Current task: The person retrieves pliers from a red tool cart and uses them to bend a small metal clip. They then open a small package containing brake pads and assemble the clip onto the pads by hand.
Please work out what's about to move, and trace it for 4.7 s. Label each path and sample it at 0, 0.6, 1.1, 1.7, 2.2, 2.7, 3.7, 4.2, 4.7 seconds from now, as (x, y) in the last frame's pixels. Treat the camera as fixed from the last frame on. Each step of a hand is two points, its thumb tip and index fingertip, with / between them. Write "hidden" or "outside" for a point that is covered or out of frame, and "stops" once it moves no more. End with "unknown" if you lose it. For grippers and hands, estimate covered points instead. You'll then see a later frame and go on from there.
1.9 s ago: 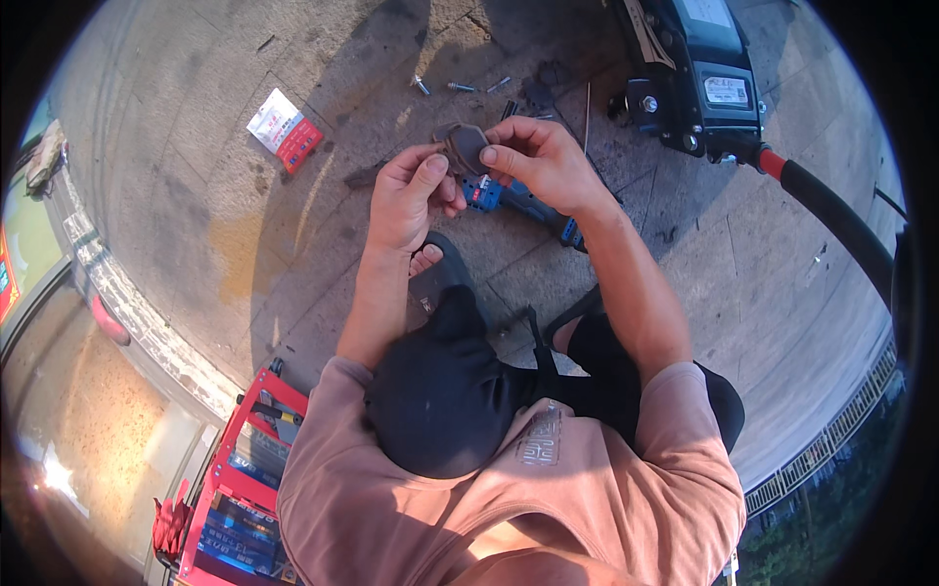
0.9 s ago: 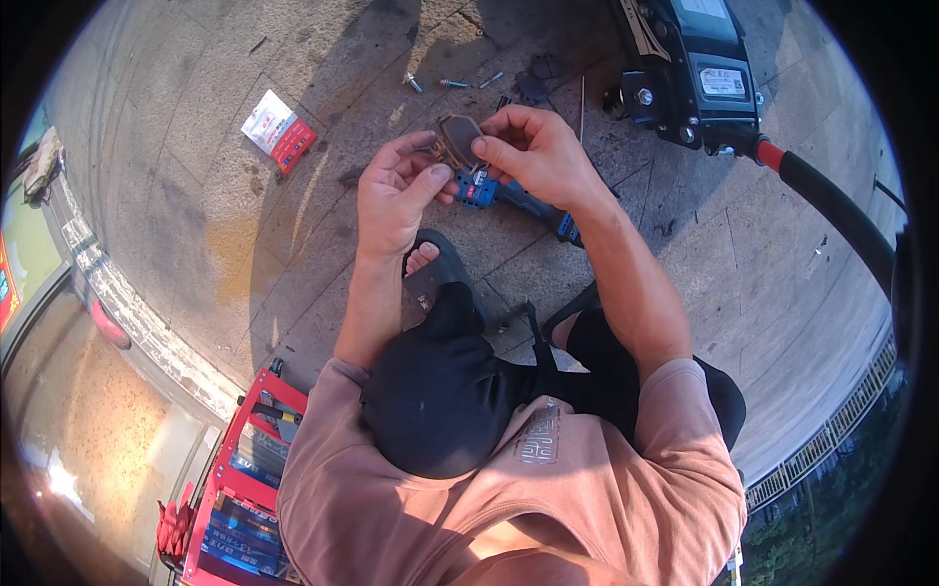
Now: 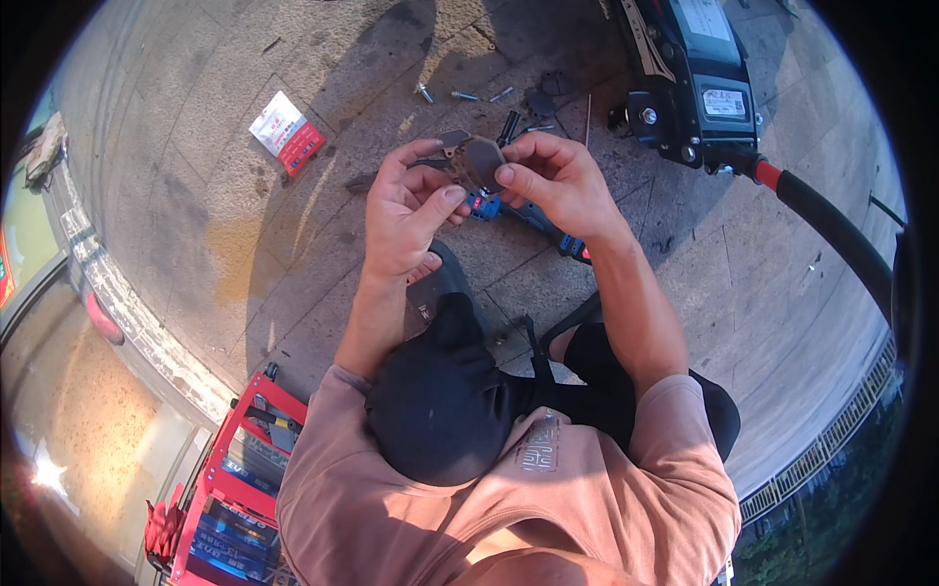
small metal clip: (451, 170) (452, 175) (457, 178) (465, 178) (460, 174) (458, 178) (464, 200) (475, 208) (475, 217)
left hand: (454, 188)/(441, 151) (451, 192)/(450, 160) (459, 195)/(456, 166) (468, 198)/(463, 172) (456, 189)/(455, 170) (451, 194)/(453, 177) (449, 211)/(452, 177) (462, 218)/(464, 194) (455, 227)/(460, 203)
right hand: (499, 172)/(497, 164) (495, 178)/(491, 168) (495, 179)/(487, 153) (486, 194)/(472, 148) (493, 174)/(481, 157) (494, 182)/(484, 163) (492, 206)/(478, 188) (497, 211)/(485, 197) (491, 215)/(482, 203)

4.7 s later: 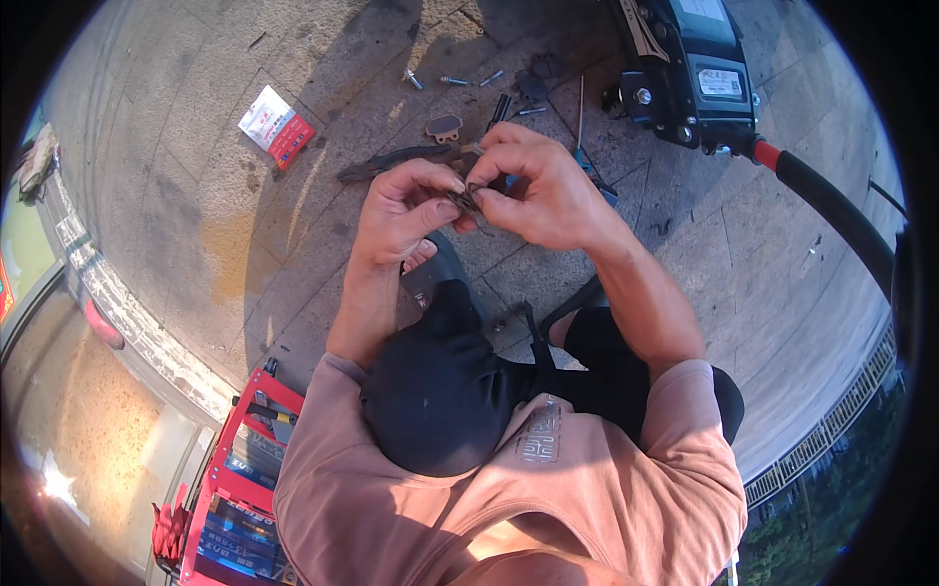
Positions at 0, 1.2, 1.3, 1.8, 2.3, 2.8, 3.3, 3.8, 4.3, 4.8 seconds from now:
new brake pad with brass-colored backing: (471, 157) (478, 149) (476, 148) (480, 144) (486, 154) (482, 159) (474, 159) (480, 148) (476, 153) (488, 147)
small metal clip: (467, 202) hidden hidden (468, 186) (475, 198) (474, 198) (469, 202) (472, 192) (471, 195) (452, 159)
left hand: (447, 213)/(450, 188) (451, 184)/(462, 166) (453, 186)/(463, 165) (452, 183)/(464, 162) (463, 193)/(466, 169) (458, 195)/(457, 170) (452, 205)/(447, 184) (456, 188)/(453, 171) (454, 189)/(456, 176) (421, 151)/(447, 143)
right hand: (483, 199)/(474, 187) (486, 190)/(488, 176) (486, 191)/(486, 176) (486, 185)/(483, 171) (495, 210)/(485, 179) (499, 204)/(484, 181) (486, 199)/(482, 184) (493, 186)/(487, 174) (494, 188)/(482, 174) (517, 161)/(493, 113)

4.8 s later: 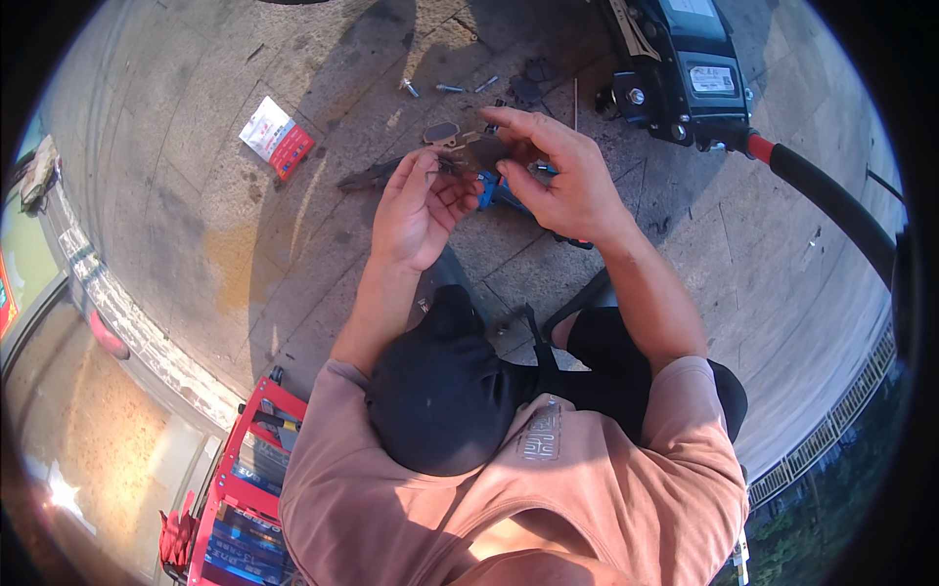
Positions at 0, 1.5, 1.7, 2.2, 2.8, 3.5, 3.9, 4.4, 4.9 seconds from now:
small metal clip: (449, 166) (462, 168) (463, 169) (467, 164) (462, 156) (466, 156) (474, 162) (467, 175) (463, 177)
left hand: (419, 158)/(444, 150) (458, 179)/(473, 160) (460, 179)/(473, 157) (455, 171)/(468, 145) (456, 174)/(454, 138) (452, 163)/(458, 143) (456, 168)/(474, 158) (456, 178)/(469, 163) (453, 182)/(464, 167)
right hand: (512, 165)/(487, 119) (504, 166)/(485, 133) (505, 166)/(485, 134) (504, 162)/(488, 131) (502, 162)/(491, 125) (506, 153)/(494, 123) (508, 153)/(494, 128) (500, 169)/(486, 138) (499, 171)/(480, 142)

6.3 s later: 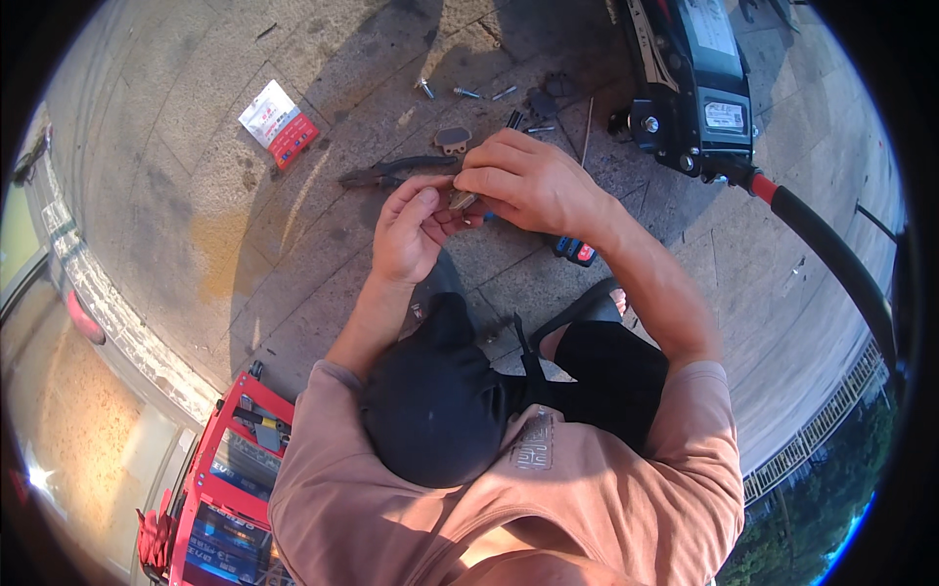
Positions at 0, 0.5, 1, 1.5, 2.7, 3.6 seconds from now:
new brake pad with brass-colored backing: (462, 196) (464, 212) (448, 181) (455, 169) (475, 171) (471, 166)
dark worn brake pad: (558, 85) (558, 85) (564, 89) (511, 133) (506, 169) (501, 167)
left hand: (439, 193)/(448, 178) (447, 204)/(469, 183) (432, 179)/(451, 154) (441, 168)/(451, 145) (458, 171)/(464, 152) (455, 168)/(465, 155)
right hand: (487, 207)/(464, 184) (527, 142)/(519, 105) (546, 91)/(582, 79) (518, 142)/(516, 110) (506, 167)/(499, 140) (500, 162)/(495, 141)

